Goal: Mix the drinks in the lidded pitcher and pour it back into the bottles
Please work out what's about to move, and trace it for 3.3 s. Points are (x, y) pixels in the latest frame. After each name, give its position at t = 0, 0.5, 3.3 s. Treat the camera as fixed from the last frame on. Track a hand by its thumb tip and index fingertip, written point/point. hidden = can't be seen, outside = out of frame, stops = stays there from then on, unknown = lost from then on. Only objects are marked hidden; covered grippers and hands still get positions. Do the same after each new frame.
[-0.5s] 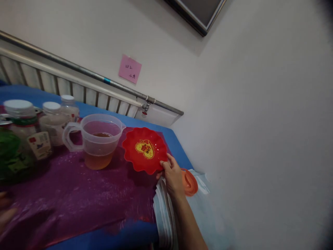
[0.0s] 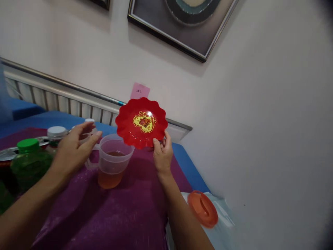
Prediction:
red scalloped plastic plate: (142, 123) (123, 120) (119, 122)
left hand: (101, 131)/(95, 122) (107, 118)/(106, 117) (108, 132)/(101, 135)
right hand: (155, 138)/(162, 130) (144, 138)/(152, 129) (140, 141)/(149, 130)

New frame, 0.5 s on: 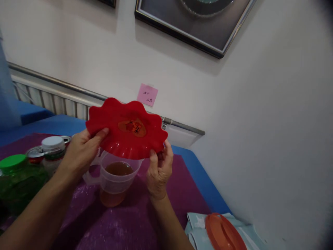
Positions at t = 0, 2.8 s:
left hand: (109, 127)/(108, 125) (109, 145)/(103, 146)

